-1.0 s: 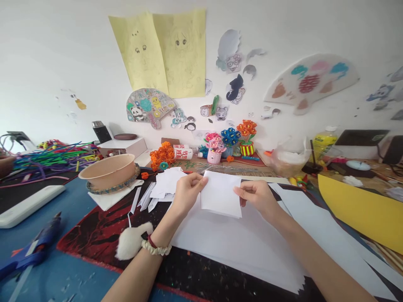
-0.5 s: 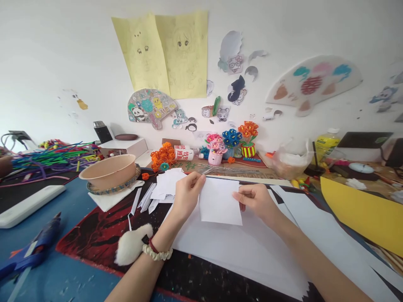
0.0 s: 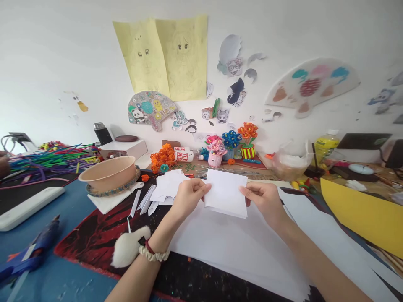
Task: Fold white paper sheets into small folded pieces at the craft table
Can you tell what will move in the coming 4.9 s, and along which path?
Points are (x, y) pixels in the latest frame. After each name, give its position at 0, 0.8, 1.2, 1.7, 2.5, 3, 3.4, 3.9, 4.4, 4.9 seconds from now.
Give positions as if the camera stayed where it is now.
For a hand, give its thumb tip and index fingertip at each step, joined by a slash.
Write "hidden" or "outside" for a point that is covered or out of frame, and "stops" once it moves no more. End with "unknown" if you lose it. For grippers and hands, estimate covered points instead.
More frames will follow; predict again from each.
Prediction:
small stack of white paper squares: (226, 193) (228, 183) (221, 199) (223, 191) (227, 195) (160, 150) (212, 176) (217, 193) (214, 199) (220, 193)
left hand: (212, 186)/(205, 196) (208, 182)/(207, 188) (205, 175)/(199, 188) (213, 182)/(208, 188) (221, 203)/(205, 209) (166, 162)/(165, 168) (205, 182)/(198, 191) (210, 190)/(199, 202) (206, 181)/(197, 192) (205, 178)/(203, 189)
right hand: (239, 187)/(248, 203) (241, 185)/(243, 196) (229, 219)/(233, 226) (227, 210)/(230, 218) (239, 186)/(244, 196) (291, 174)/(292, 171) (243, 177)/(236, 182) (225, 192)/(226, 202) (222, 201)/(226, 211) (230, 191)/(230, 204)

